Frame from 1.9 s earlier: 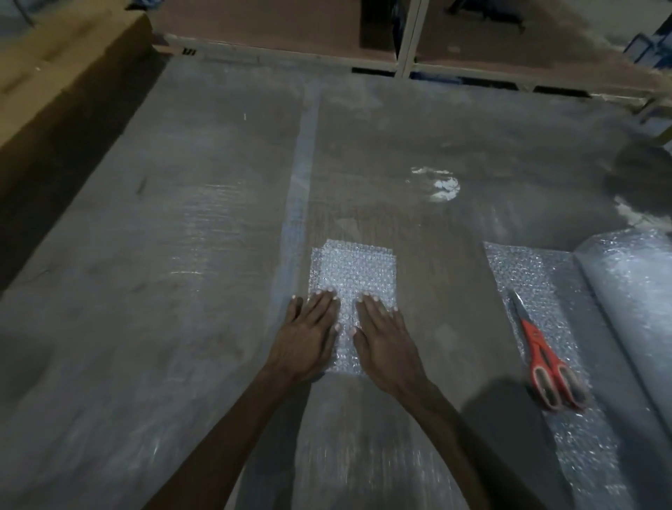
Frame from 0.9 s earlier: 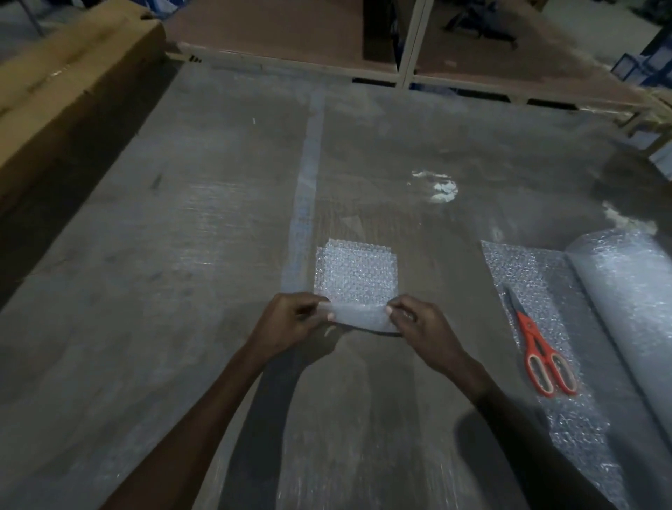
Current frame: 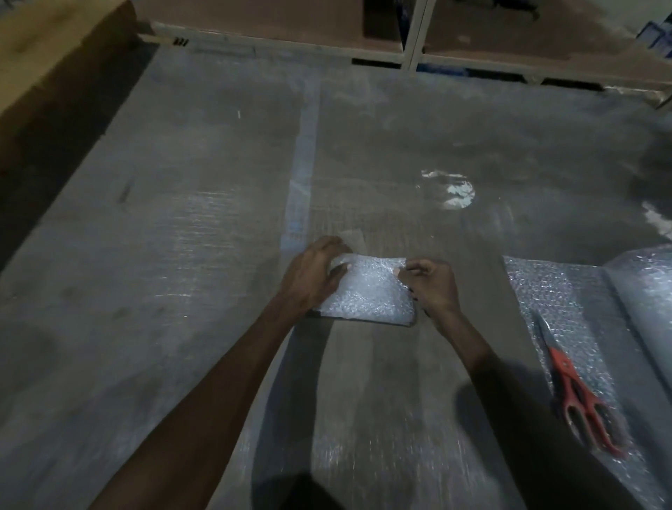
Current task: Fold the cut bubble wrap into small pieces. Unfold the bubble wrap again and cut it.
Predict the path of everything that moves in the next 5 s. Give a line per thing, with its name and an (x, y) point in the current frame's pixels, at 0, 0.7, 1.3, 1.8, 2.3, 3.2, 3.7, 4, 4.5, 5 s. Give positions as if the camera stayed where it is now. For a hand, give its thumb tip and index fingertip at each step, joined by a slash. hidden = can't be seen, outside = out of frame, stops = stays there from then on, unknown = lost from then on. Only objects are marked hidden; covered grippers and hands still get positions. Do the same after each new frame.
small bubble wrap piece: (369, 288) (367, 307) (383, 299) (355, 282) (258, 247) (255, 248) stops
orange-handled scissors: (571, 384) (571, 384) (571, 384) (571, 384) (571, 384) (571, 384) (571, 384) (571, 384) (565, 379) (559, 372)
bubble wrap roll: (651, 310) (651, 310) (651, 310) (651, 310) (651, 310) (651, 310) (651, 310) (651, 310) outside outside
left hand: (343, 265)/(345, 252) (351, 327)/(333, 313) (364, 304)/(349, 261) (327, 291)/(322, 290) (235, 248)/(226, 246) (236, 259)/(234, 234) (326, 351)/(313, 309) (453, 434)/(432, 382) outside/(615, 391) (666, 486)/(612, 392)
right hand: (393, 270)/(398, 264) (386, 294)/(396, 306) (400, 301)/(399, 281) (373, 288)/(377, 276) (271, 248)/(283, 244) (259, 257)/(271, 228) (374, 348)/(389, 308) (508, 434)/(508, 388) outside outside

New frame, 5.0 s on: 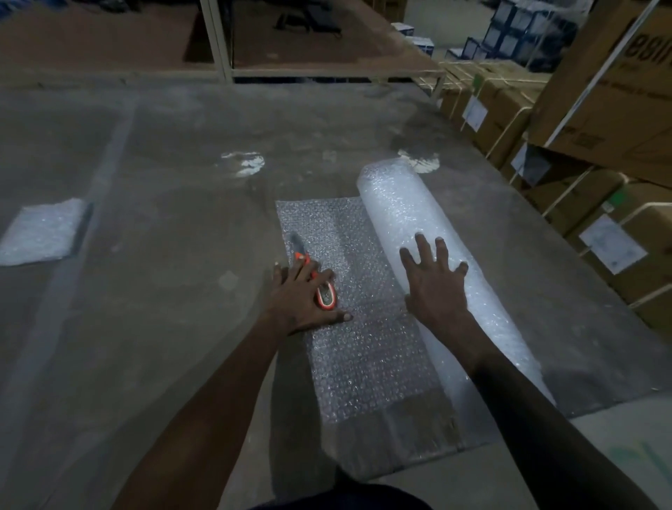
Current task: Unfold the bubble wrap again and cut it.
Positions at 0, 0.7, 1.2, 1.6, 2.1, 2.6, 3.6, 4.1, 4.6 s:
orange-handled scissors: (310, 270) (263, 289) (254, 287) (260, 297) (259, 299) (250, 297) (354, 390) outside outside
bubble wrap roll: (441, 268) (423, 285) (454, 283) (476, 284) (481, 281) (490, 283) stops
left hand: (349, 314)/(332, 269) (293, 340)/(283, 287) (321, 327)/(291, 291) (336, 335)/(309, 297) (278, 345)/(245, 303) (259, 354)/(227, 307) (293, 390)/(275, 339) (311, 407)/(291, 361) (310, 382)/(293, 344)
right hand: (409, 291)/(406, 245) (399, 307)/(397, 259) (435, 291)/(434, 266) (449, 303)/(459, 254) (411, 284)/(423, 239) (252, 319)/(270, 312) (341, 391)/(339, 402) outside outside

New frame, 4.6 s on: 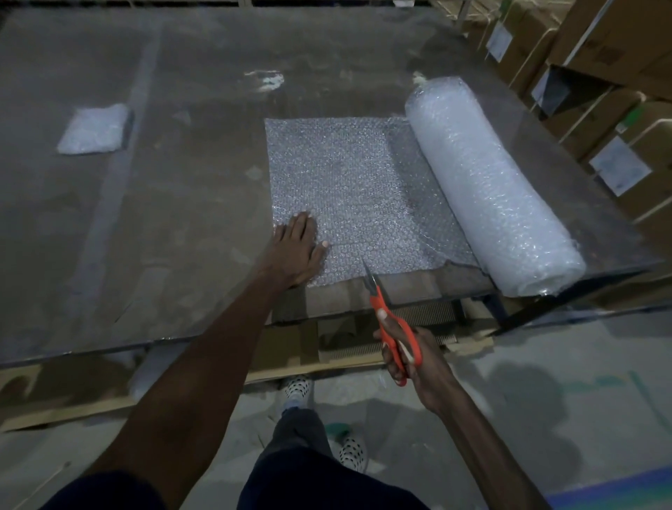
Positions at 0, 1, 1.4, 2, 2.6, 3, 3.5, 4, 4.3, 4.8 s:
orange-handled scissors: (385, 318) (379, 318) (376, 310) (373, 303) (369, 295) (368, 291) (365, 282) (364, 276) (363, 275) (361, 271)
right hand: (380, 319)/(372, 339) (365, 325)/(371, 341) (363, 314)/(369, 335) (360, 305)/(366, 327) (355, 297)/(360, 312) (354, 295)/(361, 310) (351, 284)/(358, 306) (349, 274)/(357, 299) (348, 277)/(356, 298) (346, 272)/(355, 291)

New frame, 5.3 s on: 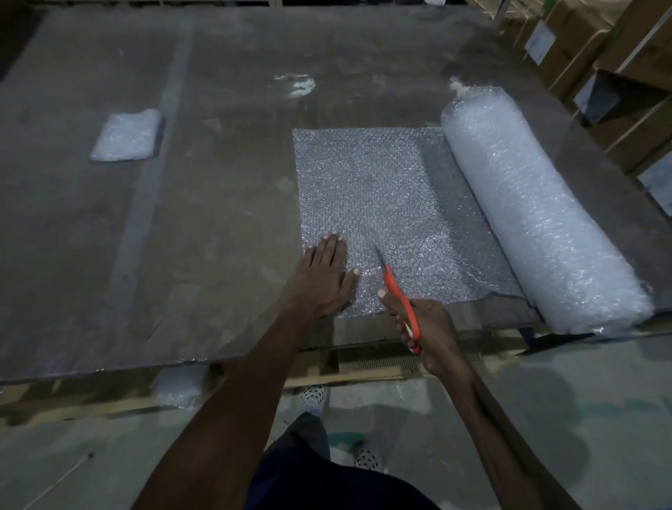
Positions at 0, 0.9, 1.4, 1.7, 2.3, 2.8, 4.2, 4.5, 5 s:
orange-handled scissors: (396, 292) (391, 276) (388, 269) (389, 267) (388, 263) (385, 256) (381, 239) (378, 233) (375, 225)
left hand: (355, 269)/(340, 239) (347, 233)/(334, 210) (347, 233)/(334, 210) (348, 232)/(335, 209) (348, 233)/(335, 208) (348, 232)/(335, 209) (340, 206)/(327, 185) stops
right hand: (379, 293)/(387, 310) (378, 276)/(386, 298) (375, 269)/(384, 289) (373, 269)/(385, 289) (373, 264)/(384, 283) (368, 255)/(378, 275) (364, 241)/(379, 262) (362, 235)/(377, 255) (360, 225)/(371, 246)

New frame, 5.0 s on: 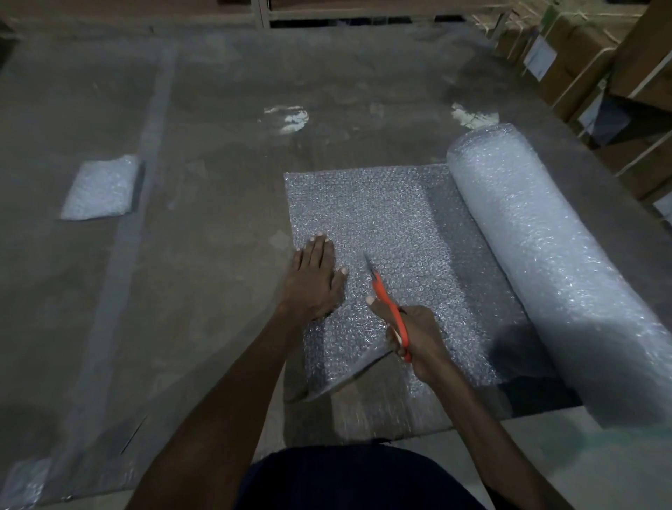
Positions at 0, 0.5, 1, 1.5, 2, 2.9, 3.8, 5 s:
orange-handled scissors: (385, 300) (381, 288) (380, 282) (377, 273) (376, 266) (372, 258) (367, 242) (363, 231)
left hand: (342, 268)/(327, 241) (342, 267)/(327, 240) (341, 257)/(327, 239) (332, 241)/(321, 218) (333, 241)/(320, 216) (332, 240)/(320, 214) (333, 231)/(319, 208) (322, 212)/(310, 192)
right hand: (368, 301)/(380, 323) (364, 289)/(376, 311) (365, 282)/(374, 304) (362, 274)/(370, 296) (361, 268)/(368, 288) (355, 261)/(366, 280) (352, 242)/(363, 263) (348, 231)/(356, 254)

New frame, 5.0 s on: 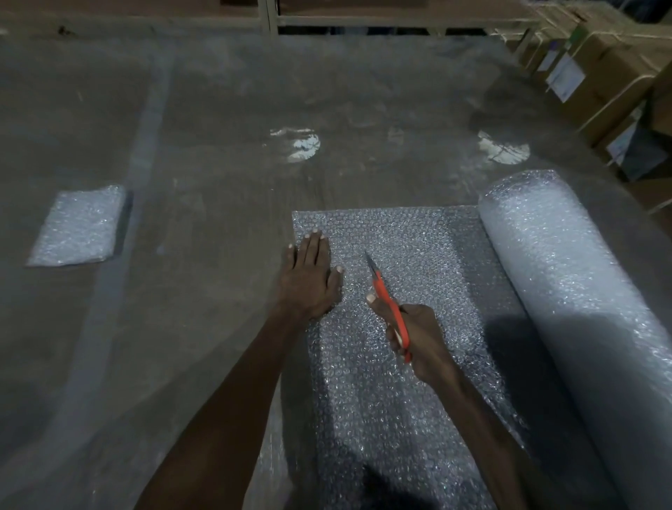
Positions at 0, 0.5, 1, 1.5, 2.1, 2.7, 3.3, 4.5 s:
orange-handled scissors: (386, 299) (384, 289) (382, 282) (379, 275) (378, 269) (376, 263) (374, 254) (369, 238)
left hand: (337, 266)/(322, 238) (338, 265)/(322, 237) (335, 253)/(323, 228) stops
right hand: (370, 302)/(377, 324) (368, 290)/(376, 314) (365, 283)/(373, 305) (362, 276)/(372, 298) (359, 271)/(370, 291) (358, 264)/(368, 286) (356, 252)/(365, 275) (351, 234)/(360, 258)

